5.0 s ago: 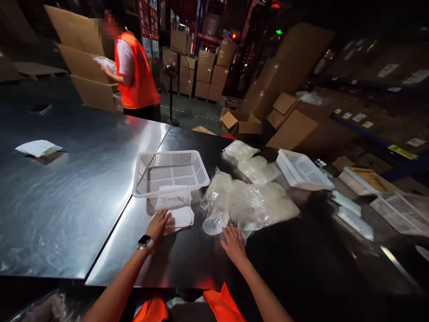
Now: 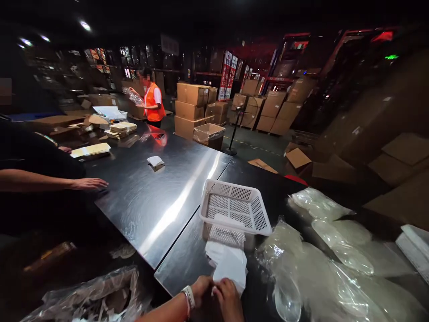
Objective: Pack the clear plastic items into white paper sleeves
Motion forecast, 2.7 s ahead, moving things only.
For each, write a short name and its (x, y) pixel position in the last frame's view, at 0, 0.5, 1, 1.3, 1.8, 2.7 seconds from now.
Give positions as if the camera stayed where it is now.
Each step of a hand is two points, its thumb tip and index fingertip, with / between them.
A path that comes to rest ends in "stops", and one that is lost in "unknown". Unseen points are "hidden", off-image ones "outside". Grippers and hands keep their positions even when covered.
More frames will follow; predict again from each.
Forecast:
white paper sleeve: (230, 271) (233, 277) (227, 284) (223, 289) (220, 287) (229, 293)
thin white peel-off strip: hidden hidden (314, 303) outside stops
right hand: (218, 290)/(212, 287) (219, 292)/(215, 293) outside outside/(250, 311) outside (231, 314)/outside

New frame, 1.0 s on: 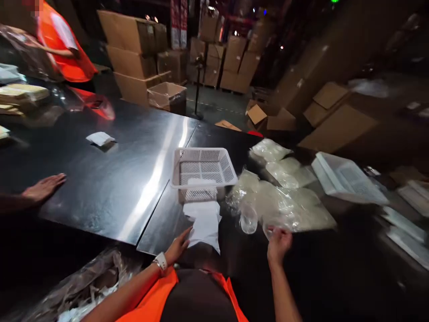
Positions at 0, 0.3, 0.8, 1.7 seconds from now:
thin white peel-off strip: (272, 229) (262, 256) stops
right hand: (273, 228)/(269, 229) (230, 246)/(227, 238) (211, 268)/(206, 266) (213, 246)/(212, 252)

